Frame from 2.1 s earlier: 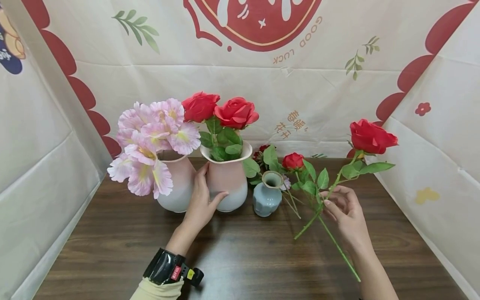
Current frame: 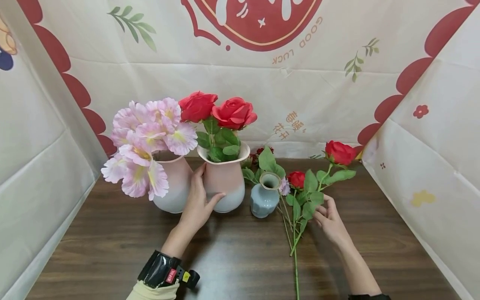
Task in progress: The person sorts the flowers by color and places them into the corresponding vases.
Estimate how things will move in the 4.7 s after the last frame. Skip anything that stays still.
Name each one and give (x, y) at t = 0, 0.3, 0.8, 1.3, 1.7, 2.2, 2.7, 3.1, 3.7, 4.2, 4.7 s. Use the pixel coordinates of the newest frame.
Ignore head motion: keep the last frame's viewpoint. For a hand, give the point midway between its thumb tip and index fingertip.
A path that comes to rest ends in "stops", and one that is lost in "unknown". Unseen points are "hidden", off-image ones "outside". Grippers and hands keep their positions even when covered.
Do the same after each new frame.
red rose: (324, 183) (335, 178) (361, 152) (346, 84) (317, 60) (281, 61) (234, 76) (235, 137) stops
right hand: (322, 202) (331, 196) (342, 168) (312, 118) (285, 96) (258, 102) (241, 122) (258, 146) (288, 164) (305, 181) (311, 200)

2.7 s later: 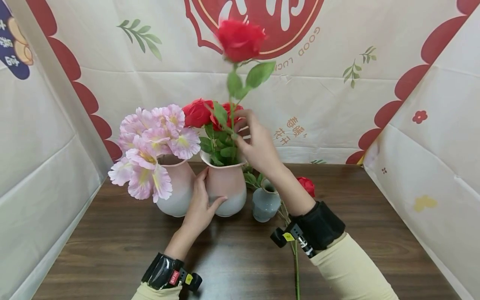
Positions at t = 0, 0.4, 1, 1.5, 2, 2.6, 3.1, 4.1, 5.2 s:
red rose: (235, 83) (235, 140) stops
red rose: (305, 187) (305, 187) (305, 187) (305, 187) (305, 187) (305, 187) (299, 216) (316, 174) (278, 69)
right hand: (242, 127) (259, 150) (289, 168) (305, 185) (311, 203) (306, 236) (304, 245) (322, 203) (257, 117)

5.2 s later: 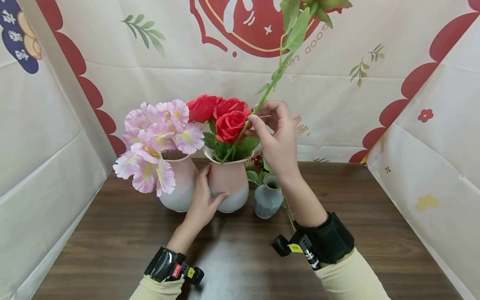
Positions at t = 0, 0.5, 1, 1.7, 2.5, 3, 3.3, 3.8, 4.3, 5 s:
red rose: (283, 65) (274, 61) (248, 75) (271, 105) (301, 142) (280, 141) (270, 141) stops
right hand: (261, 113) (252, 109) (244, 123) (247, 142) (268, 142) (251, 149) (250, 152) (273, 156) (290, 177) (284, 192)

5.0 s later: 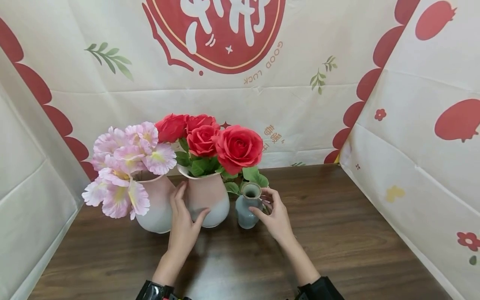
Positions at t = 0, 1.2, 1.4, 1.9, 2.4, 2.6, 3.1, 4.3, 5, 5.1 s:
left hand: (205, 196) (228, 216) (250, 228) (276, 238) (281, 228) (278, 228) (254, 213) (253, 207) stops
right hand: (263, 199) (260, 205) (259, 204) (260, 204) (260, 204) (260, 204) (260, 205) (276, 196) (279, 203) (281, 200)

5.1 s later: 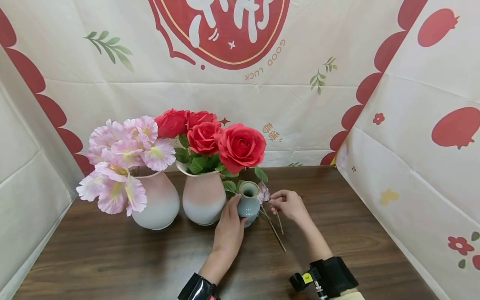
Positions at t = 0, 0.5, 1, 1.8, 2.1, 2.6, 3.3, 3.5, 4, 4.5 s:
dark red chrysanthemum: (259, 174) (282, 131) (294, 95) (252, 172) stops
dark red chrysanthemum: (230, 185) (230, 185) (230, 185) (230, 185) (230, 185) (230, 185) (231, 184) (232, 179) (257, 172) (281, 136)
right hand: (278, 200) (289, 175) (282, 152) (262, 181) (274, 194) (277, 214) (274, 215) (275, 212) (282, 198) (291, 184)

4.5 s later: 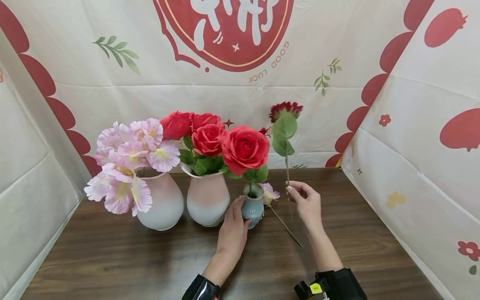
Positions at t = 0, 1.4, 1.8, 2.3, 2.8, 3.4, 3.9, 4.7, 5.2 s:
dark red chrysanthemum: (285, 137) (280, 117) (280, 159) stops
left hand: (255, 210) (254, 210) (255, 209) (254, 210) (254, 210) (255, 211) (255, 212) (255, 216) (252, 219)
right hand: (295, 185) (271, 168) (275, 188) (268, 195) (261, 200) stops

